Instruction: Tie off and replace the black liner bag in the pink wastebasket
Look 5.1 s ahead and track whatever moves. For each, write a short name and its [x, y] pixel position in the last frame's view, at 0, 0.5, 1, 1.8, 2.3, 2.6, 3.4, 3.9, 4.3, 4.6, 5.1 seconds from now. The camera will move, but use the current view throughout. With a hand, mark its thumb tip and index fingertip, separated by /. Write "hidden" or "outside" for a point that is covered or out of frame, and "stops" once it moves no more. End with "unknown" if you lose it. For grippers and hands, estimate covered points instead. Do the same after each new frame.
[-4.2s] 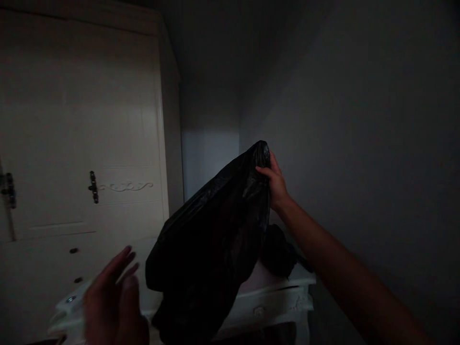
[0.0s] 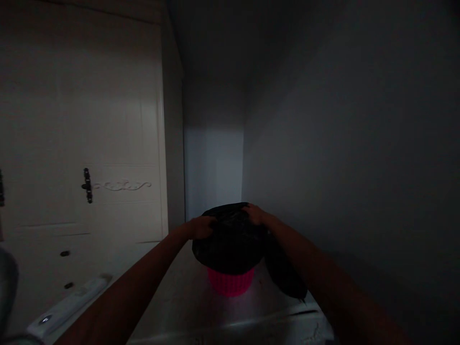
right hand: [244, 221]/[238, 213] [241, 211]/[241, 218] [248, 227]/[247, 235] [258, 266]/[255, 259] [255, 287]/[250, 265] [250, 286]/[248, 262] [250, 290]/[245, 271] stops

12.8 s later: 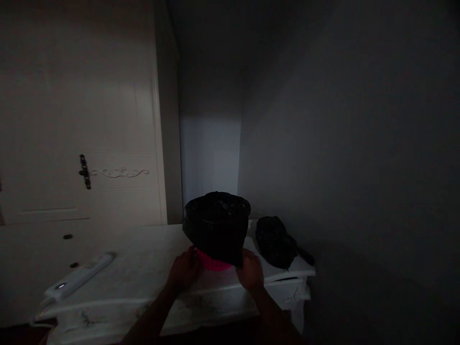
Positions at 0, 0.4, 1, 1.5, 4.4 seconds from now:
left hand: [199, 257]/[199, 247] [199, 258]/[199, 247] [199, 258]/[199, 247] [199, 258]/[198, 247] [202, 270]/[202, 263]
right hand: [242, 266]/[238, 250] [243, 266]/[239, 250] [243, 266]/[239, 250] [242, 265]/[239, 251] [248, 253]/[246, 242]

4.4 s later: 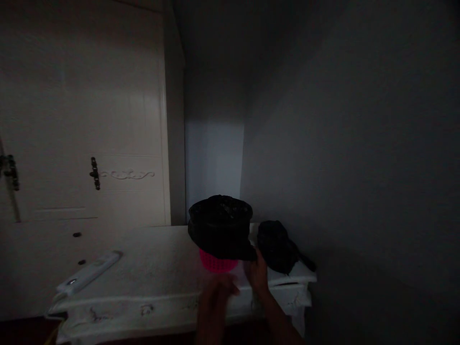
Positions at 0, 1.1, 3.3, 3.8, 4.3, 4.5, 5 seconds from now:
empty black liner bag: [221, 227] [218, 210] [145, 256] [140, 252] stops
filled black trash bag: [278, 246] [278, 246] [282, 231] [260, 225] [227, 216] [226, 222] [224, 222]
left hand: [205, 273]/[205, 266] [230, 231]/[229, 233] [181, 236]/[182, 224] [221, 227]/[221, 227] [218, 214]/[219, 215] [225, 207]/[224, 200] [226, 203]/[227, 203]
right hand: [250, 258]/[248, 247] [211, 195]/[211, 182] [288, 216]/[286, 210] unknown

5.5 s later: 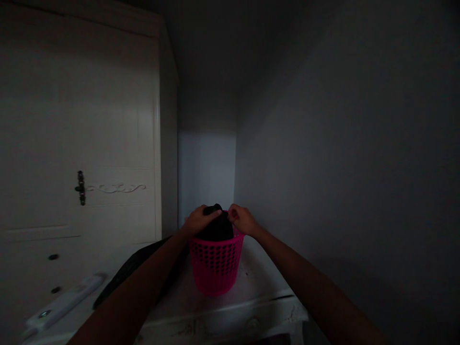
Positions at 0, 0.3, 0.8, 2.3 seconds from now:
filled black trash bag: [216, 233] [217, 230] [216, 228] [212, 245]
left hand: [214, 213]/[210, 214] [209, 214]/[207, 210] [204, 205]/[203, 203] [171, 229]/[173, 229]
right hand: [232, 218]/[230, 217] [232, 219]/[227, 212] [231, 215]/[231, 203] [259, 240]/[248, 238]

